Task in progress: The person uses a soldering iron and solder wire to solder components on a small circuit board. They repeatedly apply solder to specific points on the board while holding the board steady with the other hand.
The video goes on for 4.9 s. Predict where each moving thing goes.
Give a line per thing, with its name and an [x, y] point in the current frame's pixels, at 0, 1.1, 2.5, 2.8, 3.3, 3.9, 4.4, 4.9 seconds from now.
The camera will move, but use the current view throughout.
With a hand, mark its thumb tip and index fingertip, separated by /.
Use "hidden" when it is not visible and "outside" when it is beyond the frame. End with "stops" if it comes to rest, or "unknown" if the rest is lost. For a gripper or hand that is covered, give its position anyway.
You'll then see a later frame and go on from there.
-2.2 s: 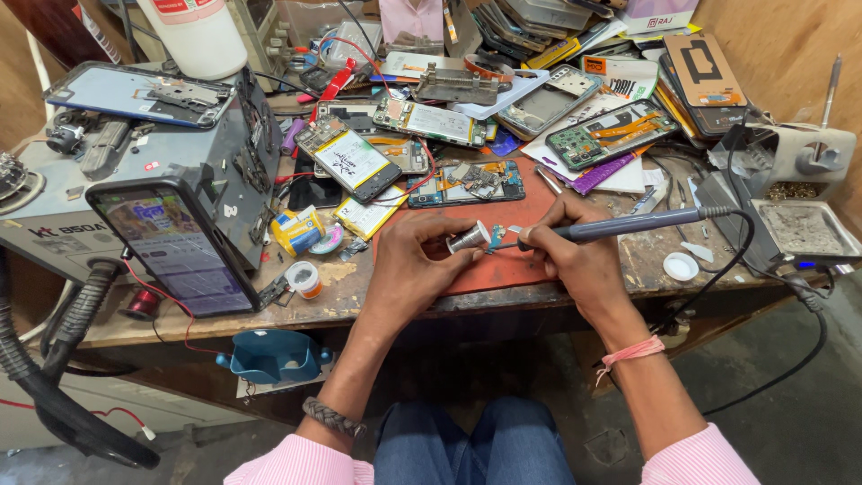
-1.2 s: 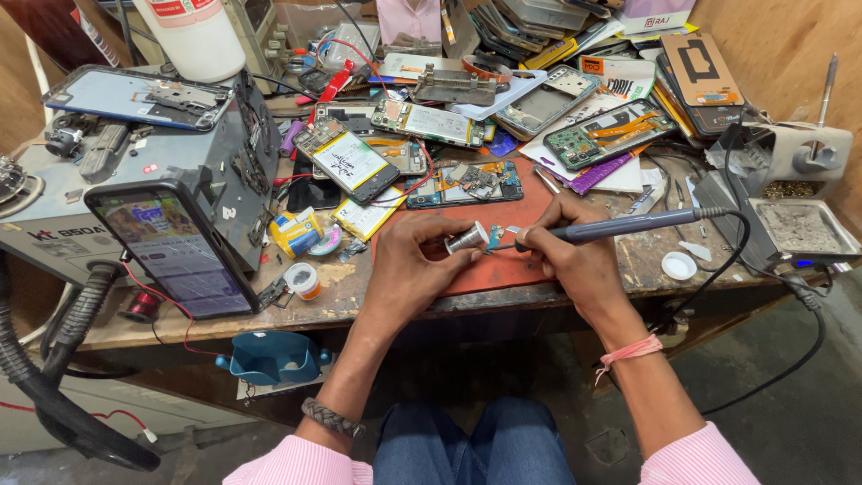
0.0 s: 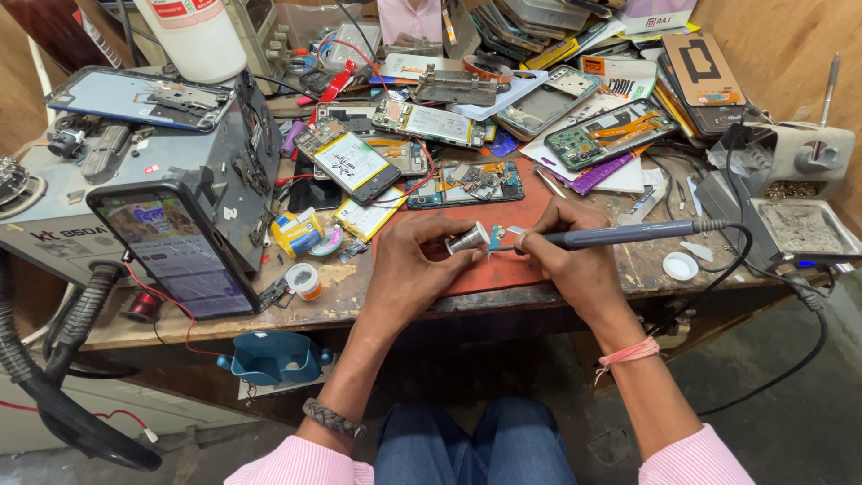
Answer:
blue-grey soldering iron: [624, 233] [630, 228] outside outside [843, 261] [690, 305] [552, 277] [609, 272]
small white spool of solder wire: [467, 238] [455, 223] [455, 220] [454, 226] [452, 227] [457, 228] [467, 236] [459, 226]
left hand: [481, 253]/[470, 223] [467, 238]/[453, 209] [469, 230]/[456, 205] [467, 233]/[455, 211] [464, 238]/[452, 211] [464, 242]/[459, 214] [469, 252]/[469, 224] [466, 240]/[463, 211]
right hand: [522, 236]/[534, 244] [535, 220]/[546, 230] [807, 225]/[821, 226] [815, 211]/[833, 209] [787, 228]/[812, 226] [626, 239]/[642, 209] [489, 251]/[499, 196] [579, 211]/[579, 169]

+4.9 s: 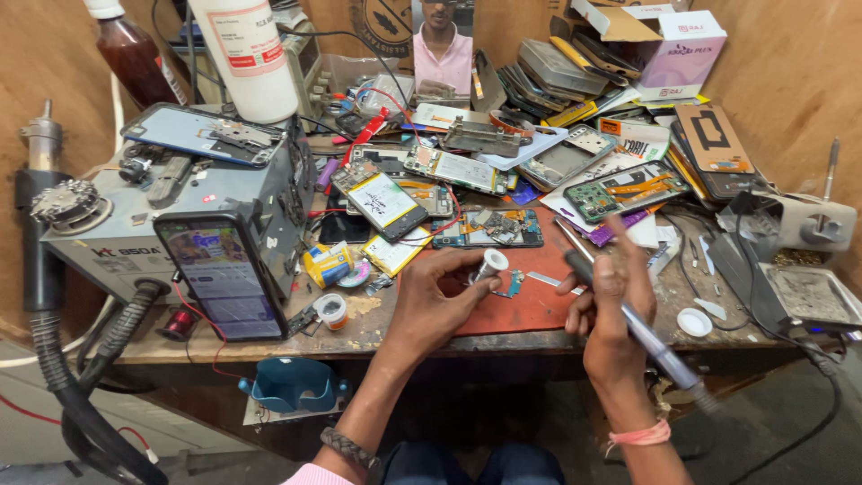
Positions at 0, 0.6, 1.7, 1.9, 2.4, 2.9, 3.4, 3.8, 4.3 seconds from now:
right hand: [605, 261]/[605, 222] [571, 281]/[571, 272] [546, 299]/[550, 298] stops

